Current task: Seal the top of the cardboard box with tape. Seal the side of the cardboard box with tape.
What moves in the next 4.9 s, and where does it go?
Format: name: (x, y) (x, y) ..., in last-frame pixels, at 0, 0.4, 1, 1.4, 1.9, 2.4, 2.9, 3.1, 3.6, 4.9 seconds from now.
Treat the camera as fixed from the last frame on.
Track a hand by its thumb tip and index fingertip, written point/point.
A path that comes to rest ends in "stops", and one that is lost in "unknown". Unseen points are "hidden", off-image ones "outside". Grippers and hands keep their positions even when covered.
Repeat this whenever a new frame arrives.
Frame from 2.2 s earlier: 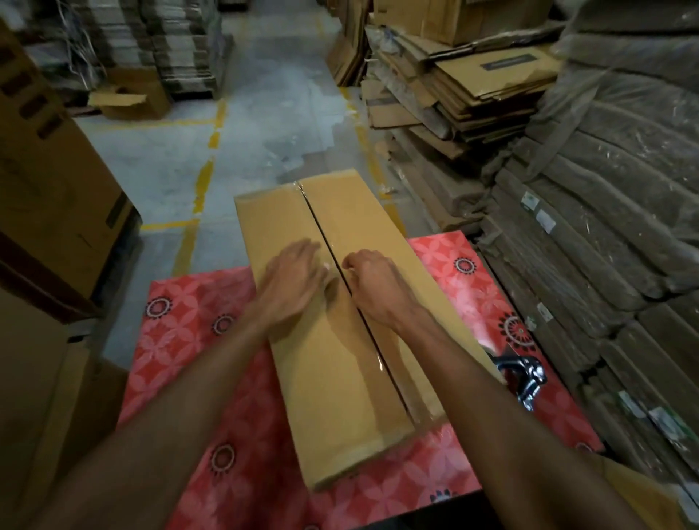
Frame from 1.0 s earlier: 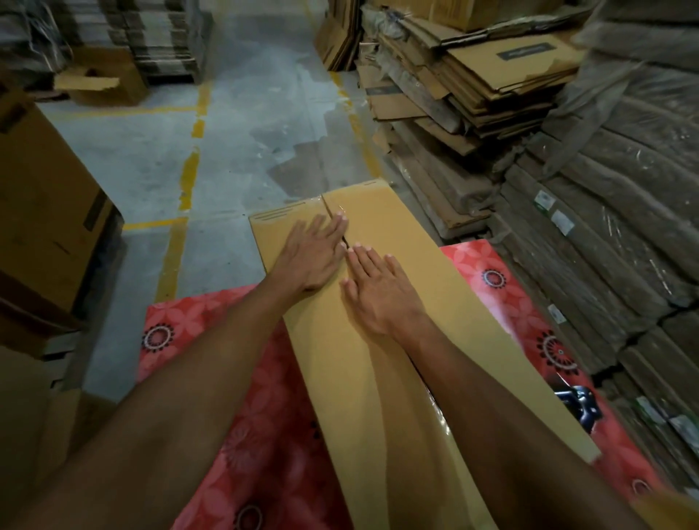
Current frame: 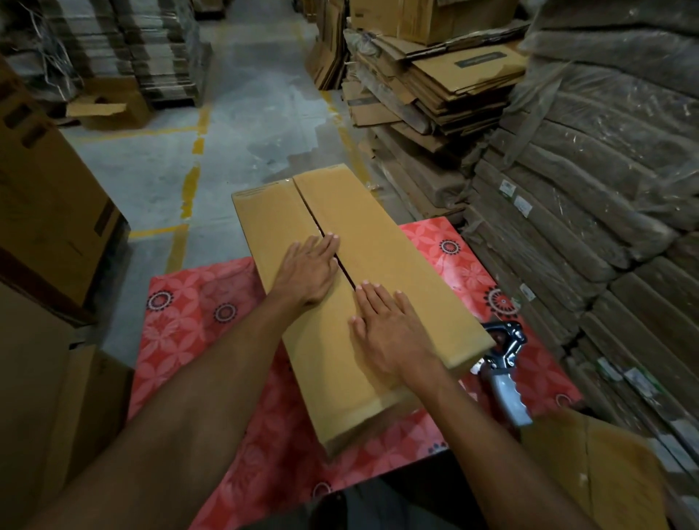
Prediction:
long brown cardboard box: (352, 295) (352, 295) (348, 306) (257, 349) (257, 403) (326, 345) stops
handheld tape dispenser with clear tape roll: (502, 350) (502, 350) (502, 350) (502, 350) (502, 350) (489, 344) (531, 236) (506, 209) (463, 222) (466, 253)
left hand: (334, 259)/(335, 235) (354, 286)/(354, 260) (349, 291)/(348, 265) (314, 341)/(280, 327) (427, 352)/(420, 305) (443, 321)/(436, 284) (455, 278)/(445, 260) (419, 212)/(440, 244) (405, 230)/(418, 244) (408, 230)/(400, 237)
right hand: (358, 316)/(358, 285) (365, 329)/(368, 297) (378, 411)/(431, 374) (425, 369)/(423, 318) (441, 338)/(431, 317) (486, 385)/(493, 394) (507, 284)/(508, 288) (484, 272)/(488, 278) (451, 285)/(458, 286) (464, 310)/(463, 311)

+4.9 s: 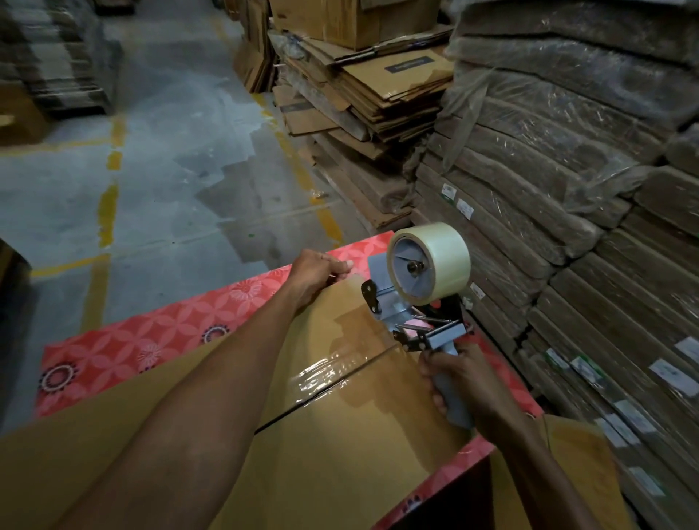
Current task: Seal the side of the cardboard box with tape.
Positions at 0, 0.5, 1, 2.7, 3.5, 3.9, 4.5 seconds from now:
handheld tape dispenser with clear tape roll: (419, 297) (406, 301) (423, 321) (489, 399) (502, 433) (508, 449) (456, 372)
left hand: (354, 269)/(346, 277) (345, 256)/(346, 270) (349, 286)/(346, 284) (414, 312)/(373, 277) (448, 383)/(444, 368) (469, 398)/(441, 379) (475, 406)/(450, 342)
right hand: (425, 370)/(424, 373) (420, 367)/(422, 376) (453, 397)/(463, 408) (523, 493)/(539, 522) unknown

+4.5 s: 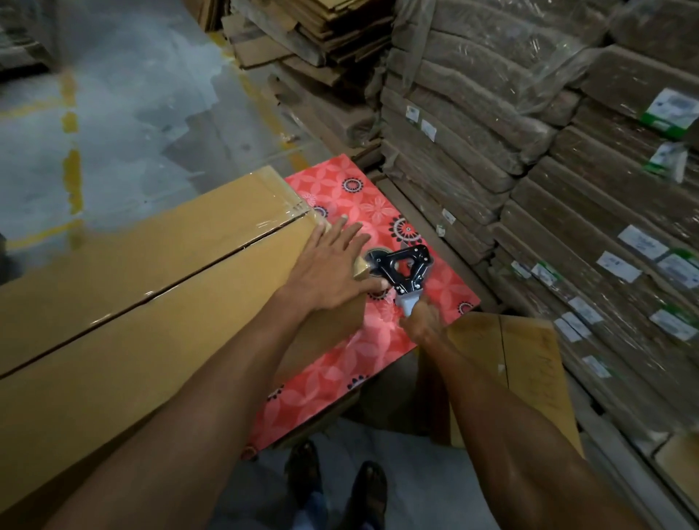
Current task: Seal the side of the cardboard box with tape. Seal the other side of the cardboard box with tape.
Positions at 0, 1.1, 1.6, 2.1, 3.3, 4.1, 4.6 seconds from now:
long brown cardboard box: (169, 317) (169, 317) (169, 317) (169, 317) (136, 350) (170, 333) (109, 310)
left hand: (386, 278)/(369, 229) (259, 167)/(261, 176) (282, 188)/(285, 166) (305, 222)/(310, 198) (332, 246)/(319, 213) (15, 309)/outside (77, 415)/(81, 415)
right hand: (402, 320)/(412, 315) (276, 196)/(282, 179) (287, 212)/(292, 186) (308, 239)/(313, 209) (328, 293)/(376, 276) (49, 464)/(194, 382) (187, 287)/(195, 276)

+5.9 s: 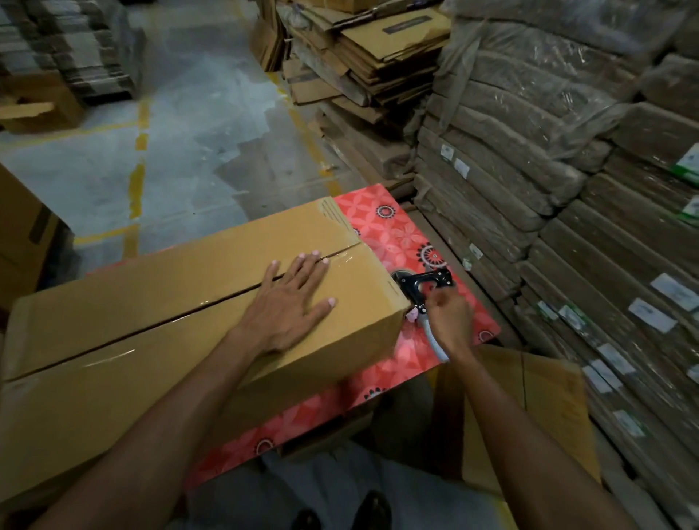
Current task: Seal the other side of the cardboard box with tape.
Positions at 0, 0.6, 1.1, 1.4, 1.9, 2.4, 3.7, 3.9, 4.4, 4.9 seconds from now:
long brown cardboard box: (202, 339) (239, 290) stops
handheld tape dispenser with clear tape roll: (422, 291) (427, 257) (391, 179) (385, 182) (377, 195) (372, 194) (375, 209) (385, 221) (375, 193) (406, 232)
left hand: (331, 298)/(323, 256) (361, 281)/(362, 245) (346, 173)/(341, 196) (340, 208)/(340, 205) (330, 173)/(329, 177) (331, 186)/(331, 189) (346, 194)/(346, 190) (351, 189)/(339, 181) (339, 204)/(330, 180) (360, 227)/(349, 185)
right hand: (431, 301)/(428, 303) (432, 287)/(430, 293) (373, 233)/(380, 234) (370, 238)/(375, 234) (369, 244)/(371, 243) (371, 246)/(370, 244) (392, 267)/(394, 266) (394, 283)/(397, 284) (387, 255)/(390, 254) (420, 290)/(418, 297)

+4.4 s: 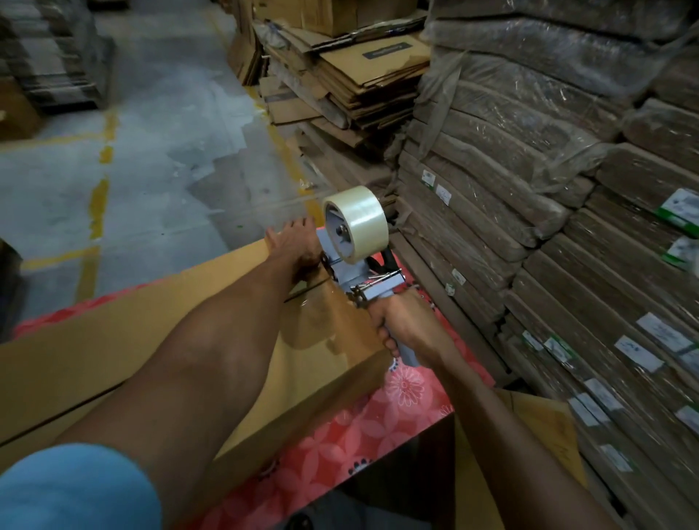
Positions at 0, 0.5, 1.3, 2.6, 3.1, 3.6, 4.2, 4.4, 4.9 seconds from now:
handheld tape dispenser with clear tape roll: (360, 254) (391, 294) (403, 308) (442, 353) (427, 346) (438, 345) stops
left hand: (319, 249)/(308, 221) (342, 277)/(330, 229) (368, 292)/(377, 262) (396, 334)/(382, 322) (404, 349)/(395, 317) (298, 220)/(299, 227) (301, 220)/(301, 228) (302, 221)/(295, 232) (311, 255)/(319, 229)
right hand: (375, 324)/(378, 325) (413, 364)/(412, 377) (432, 399)/(436, 405) (421, 409)/(420, 414) (429, 390)/(432, 398) (305, 244)/(307, 232) (297, 243)/(309, 229) (310, 262)/(324, 240) (308, 277)/(320, 246)

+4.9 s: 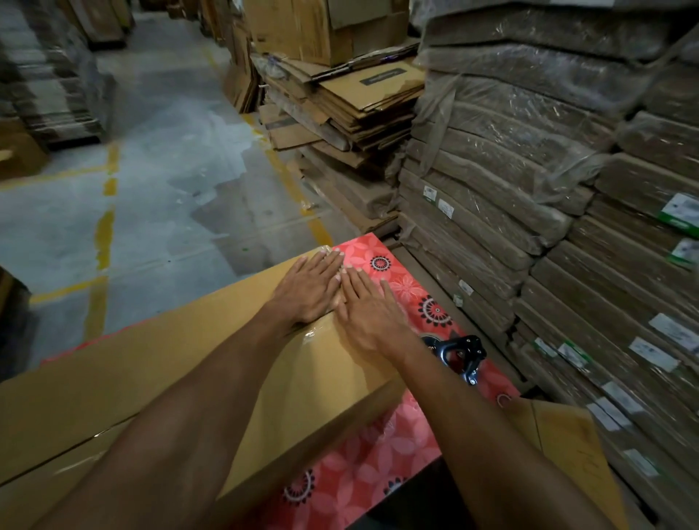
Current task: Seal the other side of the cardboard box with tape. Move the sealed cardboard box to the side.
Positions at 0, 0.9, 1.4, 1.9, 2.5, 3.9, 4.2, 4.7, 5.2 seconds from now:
long brown cardboard box: (208, 388) (208, 388) (208, 388) (192, 413) (229, 392) (176, 418) (143, 417) hidden hidden
left hand: (337, 277)/(341, 252) (367, 319)/(371, 289) (374, 331)/(375, 296) (339, 345)/(337, 310) (164, 447)/(149, 401) outside outside unknown
right hand: (338, 298)/(345, 269) (370, 351)/(375, 311) (393, 377)/(413, 341) (353, 377)/(363, 336) (229, 409)/(224, 366) (238, 476)/(271, 422) (209, 485)/(255, 410) unknown

